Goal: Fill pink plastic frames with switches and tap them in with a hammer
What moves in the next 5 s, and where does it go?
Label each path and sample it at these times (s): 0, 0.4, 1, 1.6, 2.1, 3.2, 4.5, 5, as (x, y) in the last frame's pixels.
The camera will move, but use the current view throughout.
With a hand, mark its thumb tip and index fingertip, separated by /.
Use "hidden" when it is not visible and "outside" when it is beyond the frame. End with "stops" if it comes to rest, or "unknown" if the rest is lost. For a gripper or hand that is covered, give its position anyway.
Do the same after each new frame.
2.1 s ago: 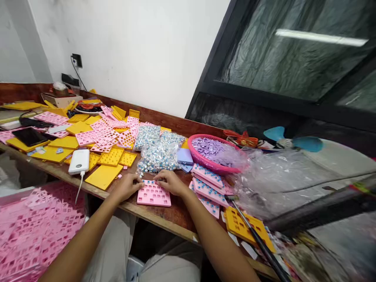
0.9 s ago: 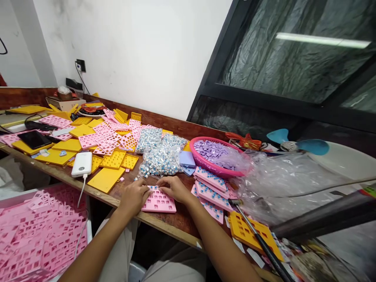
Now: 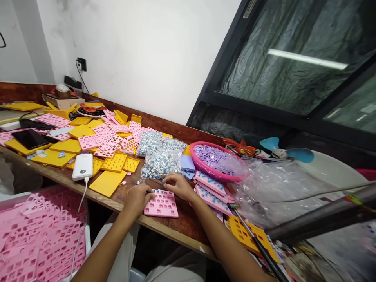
left hand: (153, 193)/(152, 195) (154, 194)/(153, 196) (157, 200)/(156, 200) (139, 184)/(139, 186) (143, 186)/(145, 184) (141, 185)/(145, 184) (130, 175)/(132, 172) (151, 197)/(156, 196)
right hand: (164, 185)/(162, 184) (168, 192)/(167, 192) (167, 194)/(166, 195) (172, 178)/(174, 169) (179, 161)/(175, 161) (169, 167)/(175, 166) (143, 187)/(141, 185) (170, 190)/(168, 186)

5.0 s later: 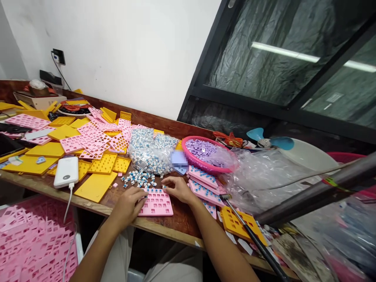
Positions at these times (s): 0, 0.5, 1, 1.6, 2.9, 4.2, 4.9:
left hand: (144, 198)/(150, 196) (145, 199)/(147, 200) (142, 199)/(143, 203) (141, 198)/(141, 202) (129, 187)/(132, 188) (143, 197)/(148, 197) (123, 180)/(125, 177)
right hand: (164, 189)/(162, 185) (165, 194)/(162, 193) (164, 193)/(162, 192) (163, 182)/(161, 180) (149, 194)/(148, 196) (153, 181)/(149, 181) (157, 191)/(153, 188)

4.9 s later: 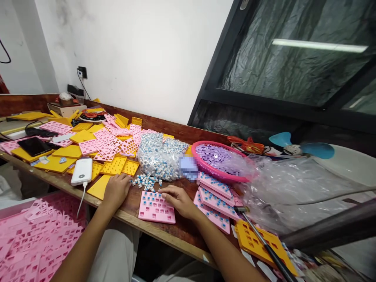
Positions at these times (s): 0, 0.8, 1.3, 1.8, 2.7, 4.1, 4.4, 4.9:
left hand: (131, 182)/(133, 180) (152, 208)/(149, 210) (148, 206)/(150, 209) (148, 207)/(147, 213) (142, 196)/(142, 195) (145, 213)/(145, 217) (146, 214)/(146, 215) (143, 186)/(142, 188)
right hand: (163, 195)/(159, 192) (159, 201)/(158, 199) (158, 200)/(158, 200) (158, 200)/(157, 200) (165, 191)/(161, 190) (165, 202)/(161, 199) (165, 202)/(161, 201) (176, 192)/(167, 190)

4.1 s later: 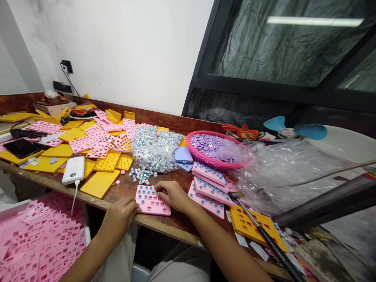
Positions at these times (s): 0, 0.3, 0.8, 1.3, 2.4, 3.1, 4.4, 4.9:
left hand: (139, 207)/(139, 210) (139, 207)/(139, 208) (136, 181)/(136, 182) (150, 195)/(151, 194) (150, 195)/(151, 200) (132, 176)/(132, 176) (153, 197)/(157, 198) (153, 196)/(154, 199)
right hand: (159, 194)/(154, 192) (159, 194)/(155, 194) (170, 184)/(161, 182) (167, 183)/(162, 183) (164, 196)/(160, 194) (164, 195)/(160, 197) (149, 180)/(145, 179) (162, 185)/(158, 184)

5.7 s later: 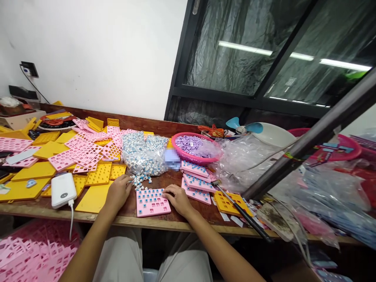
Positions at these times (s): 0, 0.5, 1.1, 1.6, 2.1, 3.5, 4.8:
left hand: (133, 183)/(136, 182) (133, 184)/(133, 186) (154, 205)/(153, 206) (155, 206)/(153, 207) (129, 180)/(129, 178) (150, 212)/(154, 216) (132, 174)/(134, 173)
right hand: (163, 194)/(163, 195) (164, 194)/(162, 197) (164, 195)/(161, 192) (155, 181)/(149, 178) (157, 203)/(160, 200) (156, 181)/(154, 178) (167, 205)/(165, 206)

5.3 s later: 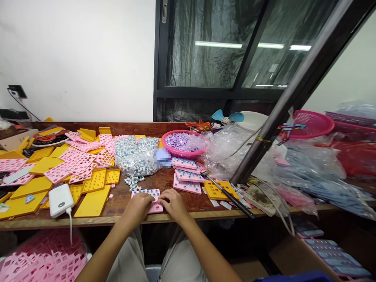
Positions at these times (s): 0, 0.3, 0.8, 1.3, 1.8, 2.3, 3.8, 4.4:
left hand: (149, 203)/(156, 203) (152, 203)/(154, 207) (150, 204)/(152, 206) (147, 203)/(153, 201) (150, 203)/(154, 199) (148, 200)/(152, 200) (130, 189)/(131, 189) (129, 192)/(131, 192)
right hand: (159, 200)/(158, 202) (159, 200)/(157, 201) (158, 206)/(157, 208) (147, 181)/(142, 178) (152, 183)/(151, 181) (157, 194)/(156, 192) (156, 205)/(153, 206) (138, 182)/(139, 182)

